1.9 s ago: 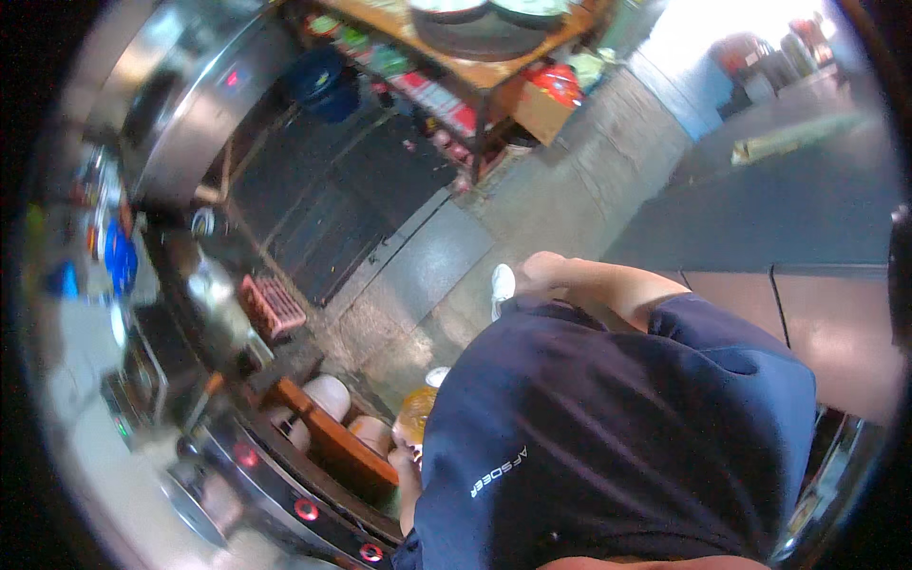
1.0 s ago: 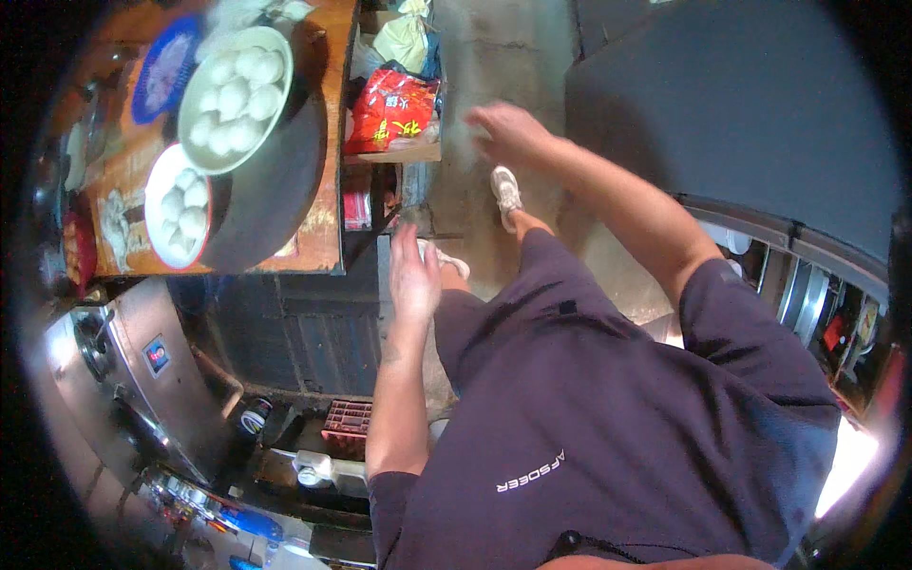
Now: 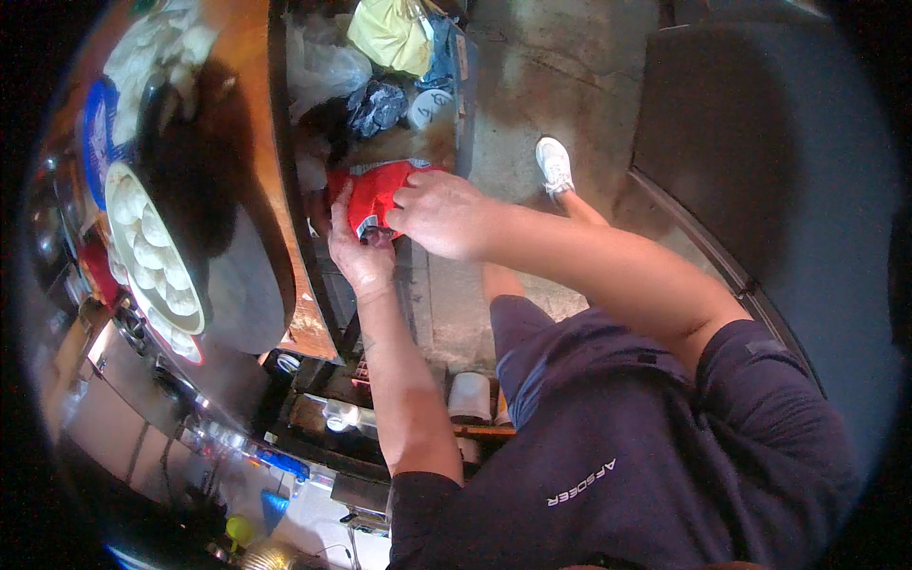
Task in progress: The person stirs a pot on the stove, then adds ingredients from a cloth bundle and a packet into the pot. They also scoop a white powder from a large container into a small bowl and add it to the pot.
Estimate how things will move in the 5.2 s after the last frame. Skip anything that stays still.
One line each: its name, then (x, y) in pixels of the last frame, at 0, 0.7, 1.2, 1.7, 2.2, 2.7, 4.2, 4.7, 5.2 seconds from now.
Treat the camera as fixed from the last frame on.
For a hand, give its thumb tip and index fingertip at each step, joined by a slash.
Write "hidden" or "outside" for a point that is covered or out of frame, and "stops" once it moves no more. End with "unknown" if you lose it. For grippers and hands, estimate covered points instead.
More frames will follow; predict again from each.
red seasoning packet: (373, 197) (386, 208) (383, 205) (345, 217) (331, 201) (347, 154) (325, 141) hidden hidden
clear plastic bag: (325, 68) (319, 90) (362, 98) (407, 89) (420, 99) (420, 99) (420, 99) hidden hidden
cardboard box of bags: (399, 128) (399, 128) (399, 128) (399, 128) (399, 128) (399, 128) (387, 113) (354, 78) hidden
left hand: (378, 216)/(351, 182) (362, 196)/(353, 175) (357, 203)/(348, 183) (309, 232)/(317, 207) (304, 190)/(298, 207) (427, 183)/(428, 163) (330, 186)/(334, 178) (303, 127)/(310, 122) (447, 277)/(472, 263)
right hand: (407, 234)/(403, 221) (362, 163)/(368, 152) (399, 147)/(390, 137) (396, 169)/(397, 161) (387, 189)/(381, 177) (415, 157)/(413, 155) (371, 143)/(434, 77) (323, 113)/(360, 62) (464, 299)/(460, 281)

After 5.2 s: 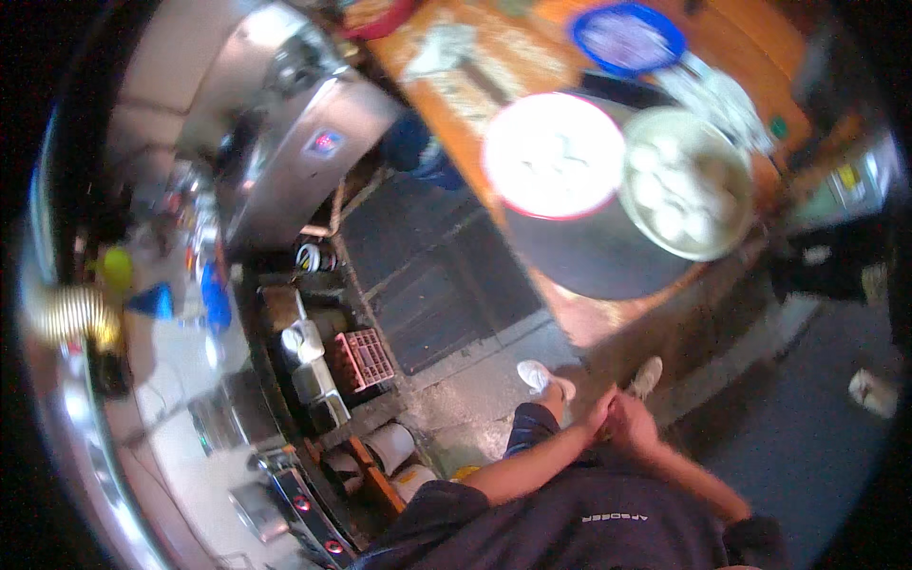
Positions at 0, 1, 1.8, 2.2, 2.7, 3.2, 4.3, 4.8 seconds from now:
white enamel mug with blue rim: hidden (203, 234) (203, 234) (205, 227) (220, 249) (222, 289) (225, 300) (220, 411)
metal spoon: hidden hidden (213, 239) (215, 235) (227, 273) (229, 306) (240, 327) (206, 400)
left hand: (609, 379)/(623, 387) (301, 331)/(302, 335) (219, 214)/(221, 217) (221, 218)/(227, 217) (228, 263)/(234, 261) (233, 292)/(238, 288) (241, 319)/(246, 317) (246, 412)/(251, 409)
right hand: (610, 402)/(613, 389) (334, 207)/(344, 197) (311, 178)/(321, 176) (288, 168)/(295, 164) (231, 195)/(232, 194) (254, 198)/(256, 199) (221, 274)/(213, 273) (193, 390)/(196, 395)

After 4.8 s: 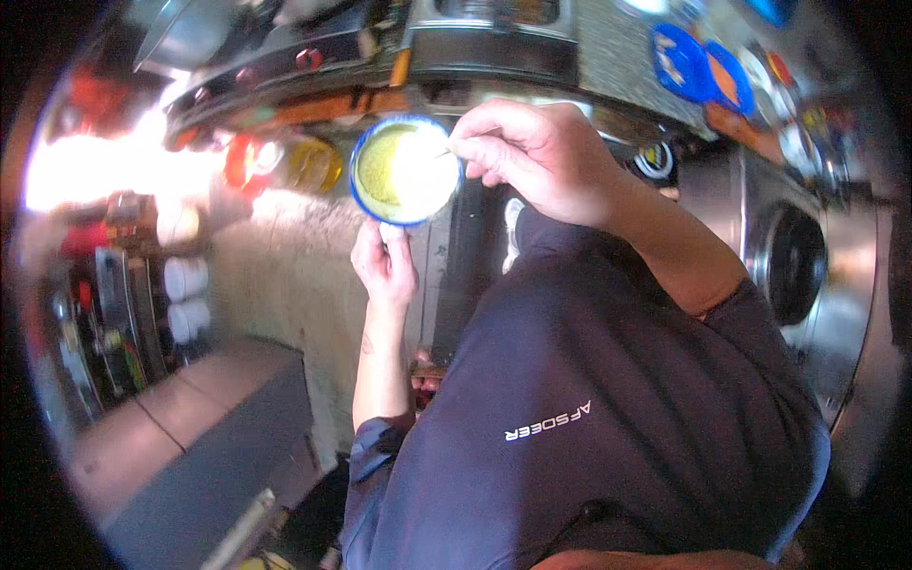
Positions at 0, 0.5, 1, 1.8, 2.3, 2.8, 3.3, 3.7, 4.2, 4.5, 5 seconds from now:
white enamel mug with blue rim: (406, 171) (215, 134) (161, 130) (135, 40) (144, 27) (153, 22) (145, 26) (148, 21) (147, 25) stops
metal spoon: (443, 151) (237, 120) (184, 120) (164, 12) outside (177, 12) outside (174, 9) outside (168, 11) outside
left hand: (392, 221)/(398, 228) (227, 187)/(238, 198) (172, 167)/(177, 182) (121, 58)/(126, 63) (132, 45)/(133, 50) (139, 41)/(140, 43) (132, 45)/(134, 47) (136, 40)/(137, 41) (134, 44)/(135, 46) stops
right hand: (473, 150)/(460, 141) (265, 125)/(241, 117) (184, 122)/(182, 114) (150, 7)/(150, 14) (158, 5)/outside (164, 6)/(164, 12) outside (161, 4)/(161, 10) outside (150, 13)/(155, 13) outside

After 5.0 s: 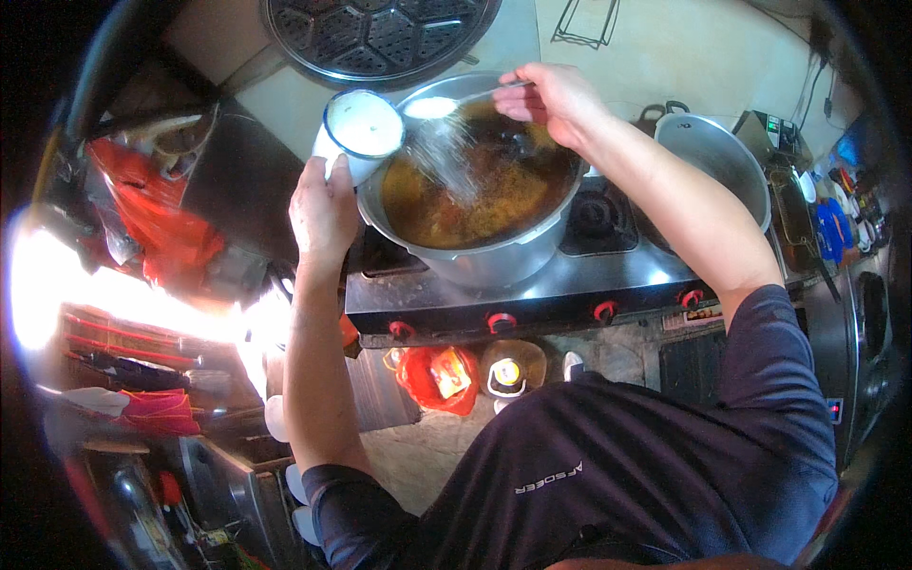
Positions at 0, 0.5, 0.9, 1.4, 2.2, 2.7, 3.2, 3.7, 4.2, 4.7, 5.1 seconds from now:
white enamel mug with blue rim: (359, 133) (271, 226) (397, 371) (652, 421) (793, 417) (833, 347) (861, 288) (847, 243) (846, 235) (851, 246) (863, 276)
metal spoon: (459, 100) (435, 85) (441, 361) (686, 417) (813, 428) (841, 329) (864, 272) (847, 231) (846, 228) (860, 241) (871, 253)
left hand: (339, 161)/(333, 173) (260, 269)/(279, 277) (399, 411)/(392, 404) (628, 443)/(623, 436) (790, 410)/(774, 419) (828, 347)/(822, 356) (859, 283)/(856, 293) (849, 247)/(845, 256) (847, 239)/(843, 248) (848, 244)/(845, 249) (862, 264)/(859, 264)
right hand: (513, 68)/(497, 81) (531, 66)/(496, 67) (486, 371)/(479, 354) (714, 413)/(705, 402) (819, 438)/(817, 434) (758, 478)/(757, 479) (807, 442)/(806, 442) (814, 435)/(811, 437) (822, 423)/(819, 422) (824, 411)/(821, 415) (806, 417)/(797, 425)

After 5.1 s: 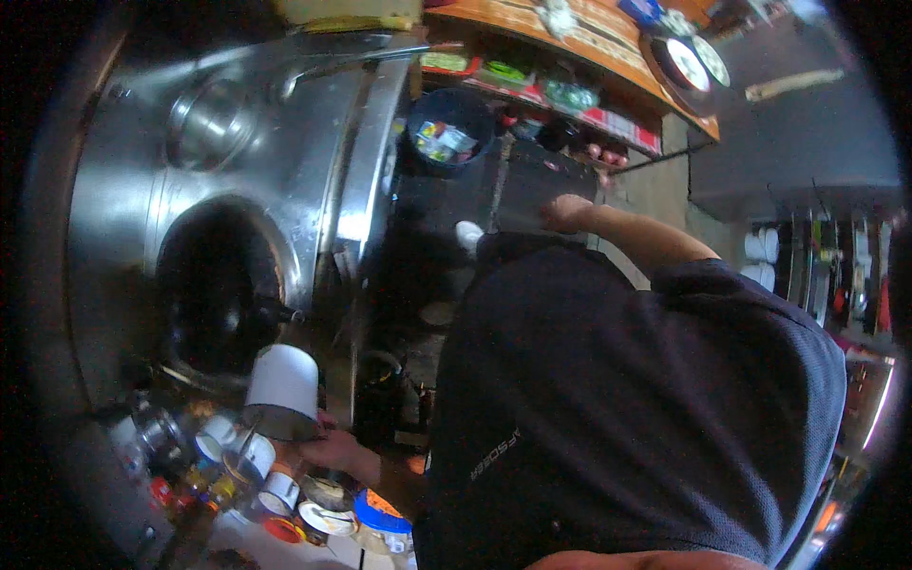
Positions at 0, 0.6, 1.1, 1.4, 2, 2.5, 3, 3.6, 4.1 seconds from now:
white enamel mug with blue rim: (284, 390) (449, 196) (500, 178) (528, 193) (555, 189) (519, 175) (531, 177) (523, 179) (516, 180)
metal spoon: (252, 432) (428, 259) (476, 210) (505, 200) (550, 189) (512, 177) (527, 177) hidden hidden
dark bottle with red label and cap: (556, 133) (556, 133) (556, 133) (556, 133) (551, 143) (548, 150) (588, 165) stops
blue trash bin: (449, 131) (449, 131) (449, 131) (449, 131) (449, 131) (449, 131) (449, 131) (452, 136) (453, 151)
left hand: (304, 425)/(296, 415) (436, 221)/(435, 222) (493, 183)/(485, 198) (522, 211)/(510, 199) (545, 189)/(538, 193) (511, 175)/(504, 177) (524, 175)/(513, 179) (525, 175)/(524, 175) (506, 178)/(504, 181)
right hand: (541, 226)/(547, 220) (611, 202)/(613, 201) (635, 201)/(637, 205) (615, 192)/(615, 189) (506, 121)/(511, 112) (552, 135)/(559, 132) (592, 145)/(600, 146) (477, 138)/(471, 148) (501, 111)/(497, 119)

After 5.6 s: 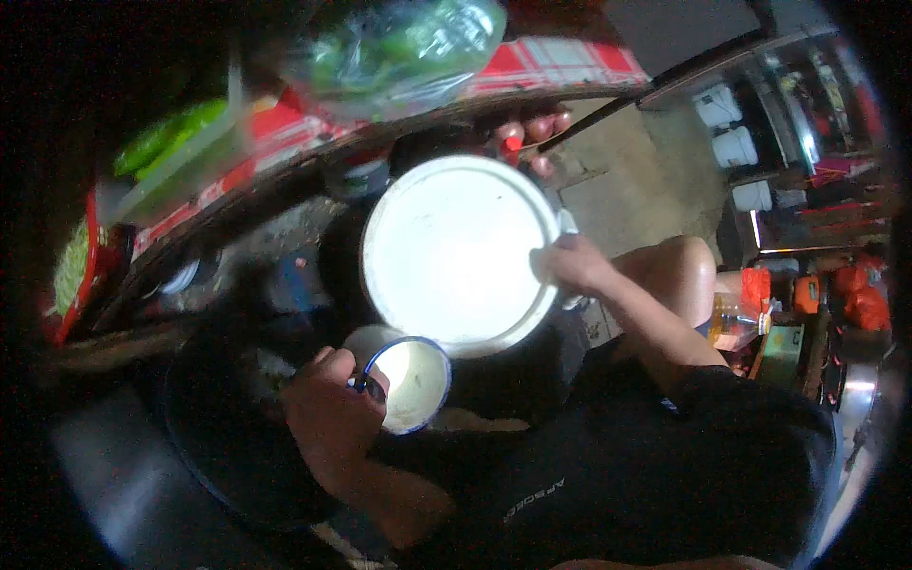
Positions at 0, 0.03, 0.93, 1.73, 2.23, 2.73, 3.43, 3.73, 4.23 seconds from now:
white enamel mug with blue rim: (402, 380) (402, 382) (321, 263) (364, 236) (369, 230) (411, 236) (420, 235) (387, 224) (391, 228)
metal spoon: (370, 385) (369, 392) (295, 334) (350, 277) (328, 297) (382, 267) (385, 255) (342, 254) (348, 249)
white plastic scoop: hidden hidden (427, 251) (447, 236) (423, 265) (443, 298) (492, 206) (458, 245) (417, 295)
left hand: (372, 371)/(354, 373) (366, 375)/(348, 380) (313, 299)/(309, 306) (354, 276)/(357, 276) (354, 259)/(372, 288) (393, 247)/(378, 273) (399, 248)/(386, 275) (365, 250)/(358, 273) (372, 236)/(366, 264)
right hand: (540, 256)/(552, 261) (545, 255)/(558, 259) (449, 263)/(458, 253) (453, 235)/(453, 232) (437, 283)/(443, 280) (476, 276)/(484, 269) (535, 241)/(535, 234) (440, 256)/(441, 253) (451, 284)/(465, 275)

